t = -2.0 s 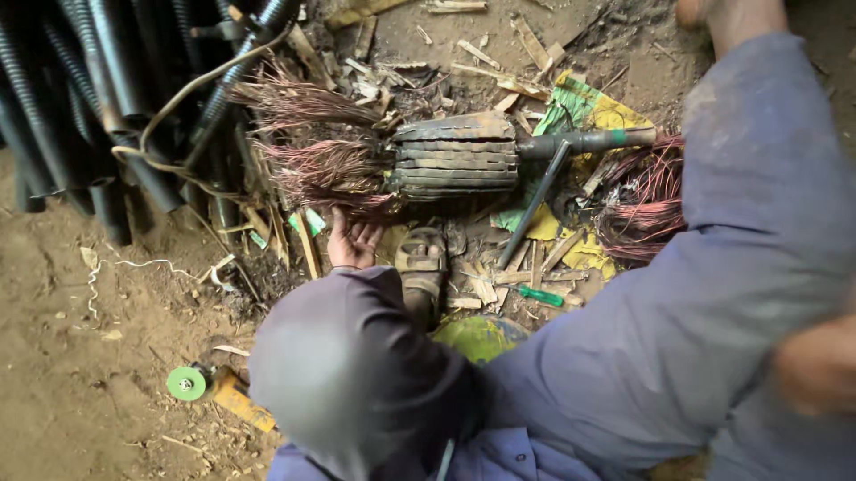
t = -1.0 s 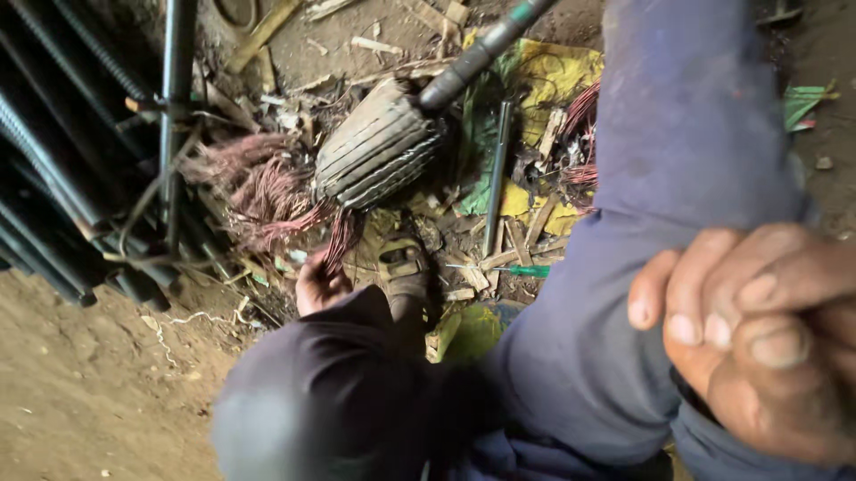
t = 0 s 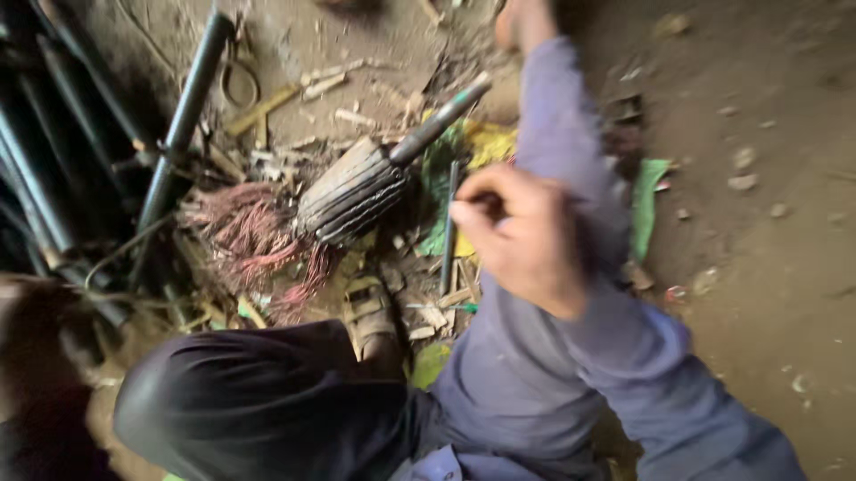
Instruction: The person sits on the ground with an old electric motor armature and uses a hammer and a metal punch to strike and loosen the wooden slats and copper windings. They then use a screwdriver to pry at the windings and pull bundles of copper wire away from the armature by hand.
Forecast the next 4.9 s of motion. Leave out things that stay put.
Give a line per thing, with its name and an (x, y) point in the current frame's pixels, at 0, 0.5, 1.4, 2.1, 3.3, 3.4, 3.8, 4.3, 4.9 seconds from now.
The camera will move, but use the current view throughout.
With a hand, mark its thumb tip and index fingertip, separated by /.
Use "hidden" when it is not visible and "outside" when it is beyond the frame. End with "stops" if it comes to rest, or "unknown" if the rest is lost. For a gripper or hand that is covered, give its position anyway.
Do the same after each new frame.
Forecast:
green-handled screwdriver: (459, 306) (459, 306) (459, 306) (497, 309) (442, 195) (443, 192) (445, 186) (486, 160) (450, 188)
steel punch rod: (449, 230) (439, 238) (440, 225) (435, 196) (456, 218) stops
left hand: (76, 299)/(90, 295) (415, 289)/(413, 227) (410, 268)/(408, 255) (497, 299)/(491, 302) (459, 302)/(461, 285) (473, 307)/(474, 292) (474, 306)/(471, 283) (500, 315)/(498, 298) (493, 311)/(495, 288)
right hand: (461, 207)/(469, 204) (414, 218)/(427, 200) (438, 202)/(450, 190) (392, 267)/(394, 246) (450, 205)/(455, 189) (451, 202)/(456, 187) (460, 196)/(453, 180) (503, 167)/(499, 155) (463, 196)/(463, 186)

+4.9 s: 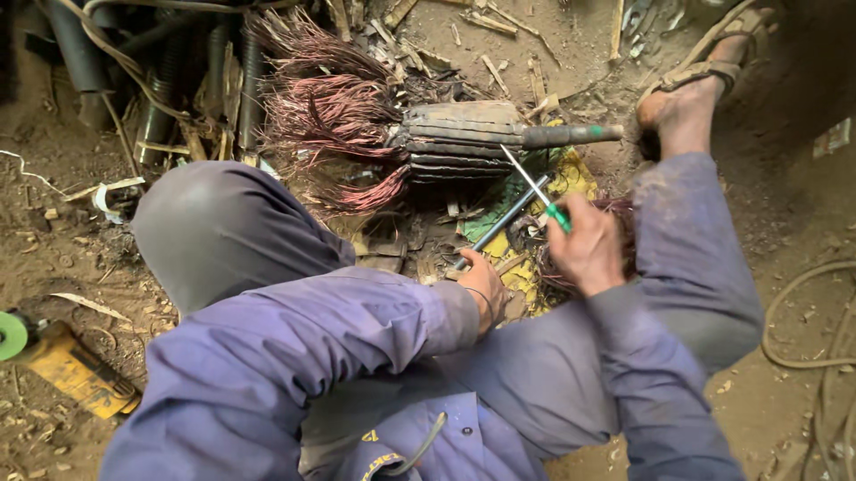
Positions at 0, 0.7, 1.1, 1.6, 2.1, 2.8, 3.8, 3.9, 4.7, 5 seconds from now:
green-handled screwdriver: (543, 198) (515, 190) (514, 159) (493, 189) (541, 115) (495, 193) (546, 171) (568, 183) (514, 200) (479, 208)
left hand: (489, 314)/(494, 294) (486, 297)/(487, 275) (396, 142)/(380, 111) (401, 144)/(391, 121) (405, 149)/(396, 124) (407, 145)/(396, 121) (401, 145)/(394, 120) (400, 143)/(393, 117) (469, 178)/(473, 153) (479, 224)/(482, 217)
right hand: (555, 213)/(562, 206) (526, 208)/(529, 200) (532, 164)/(533, 151) (506, 211)/(506, 207) (568, 113)/(562, 99) (508, 209)/(503, 200) (562, 186)/(569, 168) (580, 197)/(588, 180) (518, 223)/(524, 201) (569, 264)/(580, 241)

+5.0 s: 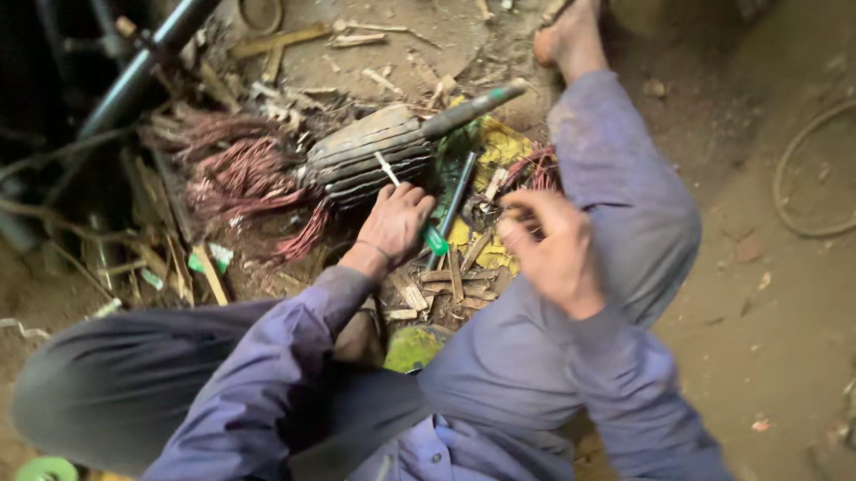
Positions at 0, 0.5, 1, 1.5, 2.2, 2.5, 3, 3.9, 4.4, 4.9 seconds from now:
green-handled screwdriver: (413, 208) (380, 278) (356, 209) (421, 250) (429, 189) (431, 187) (439, 173) (473, 211) (327, 182) (319, 158)
steel punch rod: (452, 210) (452, 210) (452, 210) (460, 200) (521, 154) (547, 164) (538, 274) (521, 182) (498, 193) (484, 198)
left hand: (425, 222)/(427, 215) (399, 294)/(403, 280) (381, 234)/(381, 223) (443, 265)/(438, 258) (452, 218)/(447, 204) (452, 213)/(444, 201) (455, 185)/(451, 174) (485, 231)/(486, 213) (353, 162)/(354, 169) (333, 149)/(328, 147)
right hand: (500, 229)/(504, 203) (530, 112)/(532, 111) (532, 123)/(539, 122) (444, 199)/(462, 201) (517, 144)/(506, 148) (555, 148)/(559, 146) (502, 264)/(497, 251) (521, 175)/(515, 198) (476, 201)/(482, 208) (461, 209)/(471, 213)

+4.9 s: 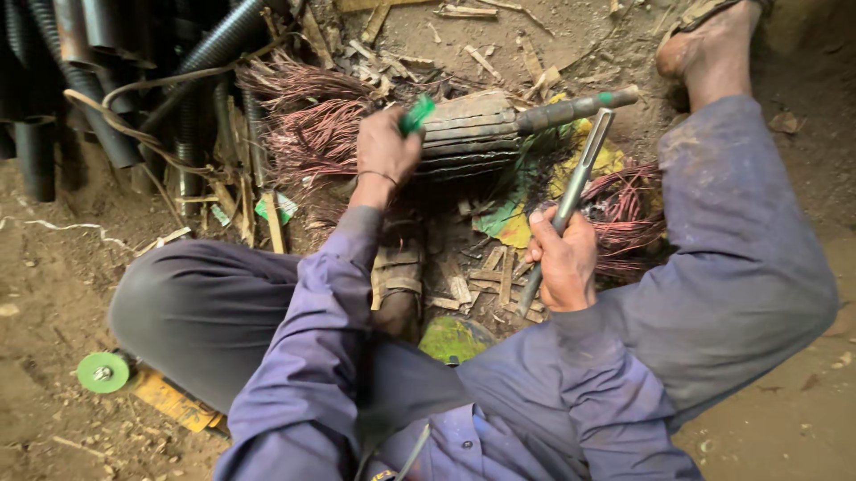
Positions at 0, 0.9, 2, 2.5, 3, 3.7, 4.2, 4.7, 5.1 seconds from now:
green-handled screwdriver: (400, 131) (385, 71) (440, 104) (454, 135) (401, 110) (341, 113) (356, 104) (378, 102) (385, 129)
steel punch rod: (566, 211) (580, 212) (579, 207) (578, 207) (581, 209) (571, 211) (562, 206) (536, 219) (537, 211)
left hand: (416, 124)/(412, 121) (399, 45)/(404, 64) (458, 87)/(453, 102) (491, 131)/(468, 144) (404, 78)/(393, 99) (329, 62)/(331, 83) (303, 54)/(325, 68) (359, 47)/(366, 68) (350, 79)/(358, 94)
right hand: (535, 216)/(544, 221) (530, 215)/(539, 221) (527, 215)/(535, 219) (522, 214)/(530, 219) (525, 211)/(533, 216) (522, 213)/(530, 217) (519, 207)/(527, 211) (497, 205)/(505, 208) (494, 198)/(504, 203)

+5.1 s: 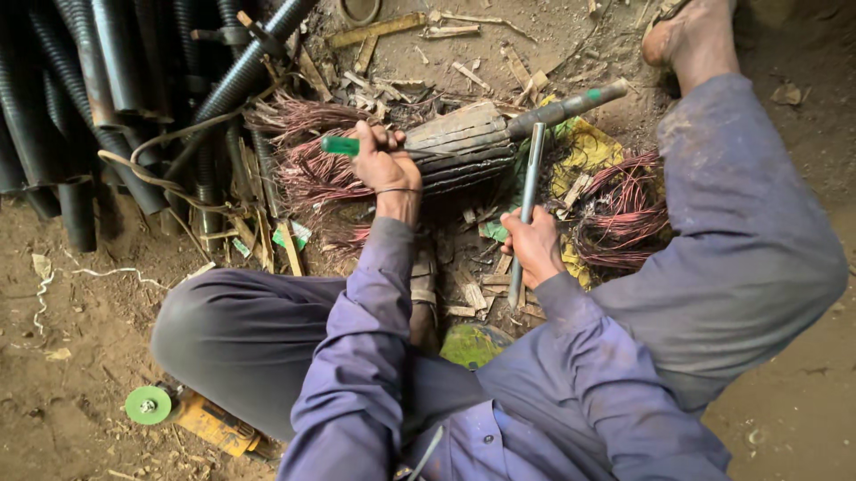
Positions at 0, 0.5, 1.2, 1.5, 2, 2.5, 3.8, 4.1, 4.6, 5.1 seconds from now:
green-handled screwdriver: (384, 151) (390, 129) (406, 173) (414, 192) (426, 180) (415, 177) (411, 185) (415, 186) (409, 161) (419, 164)
steel punch rod: (526, 214) (542, 212) (531, 213) (473, 223) (420, 251) (413, 242) (492, 240) (499, 238) (536, 213) (519, 226)
left hand: (346, 109)/(356, 121) (378, 89)/(377, 107) (407, 147)/(406, 142) (408, 164)/(415, 160) (420, 152)/(426, 148) (414, 149)/(420, 148) (406, 163)/(407, 158) (402, 163)/(409, 159) (410, 131)/(420, 135) (417, 130)/(423, 132)
right hand: (496, 204)/(506, 208) (514, 201)/(524, 203) (499, 199)/(508, 203) (472, 220)/(475, 208) (409, 237)/(415, 225) (416, 230)/(419, 217) (485, 237)/(487, 229) (488, 235)/(491, 222) (517, 204)/(517, 196) (501, 206)/(509, 200)

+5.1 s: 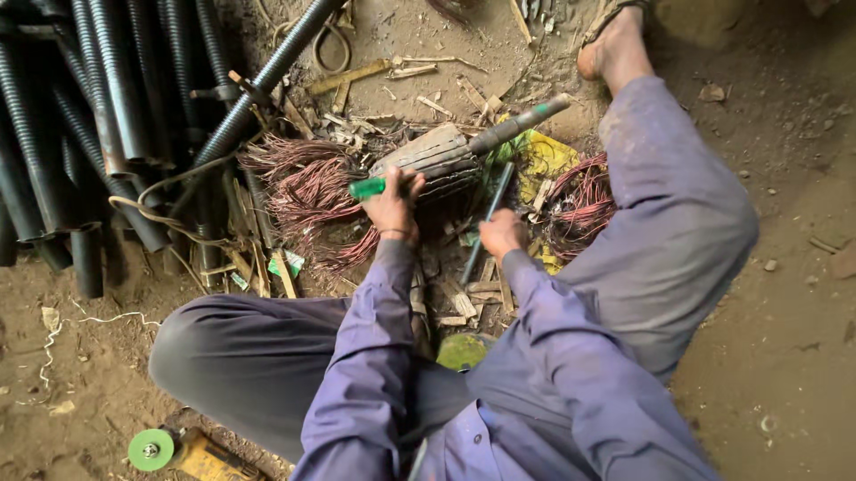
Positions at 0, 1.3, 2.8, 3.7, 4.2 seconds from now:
green-handled screwdriver: (396, 183) (478, 198) hidden (491, 150) (497, 180)
steel punch rod: (488, 223) hidden (428, 224) stops
left hand: (391, 153)/(396, 155) (503, 208)/(498, 195) (441, 192)/(399, 167) stops
right hand: (475, 213)/(482, 208) (484, 214)/(490, 206) (455, 186)/(458, 188) (494, 146)/(499, 142) (507, 187)/(509, 182)

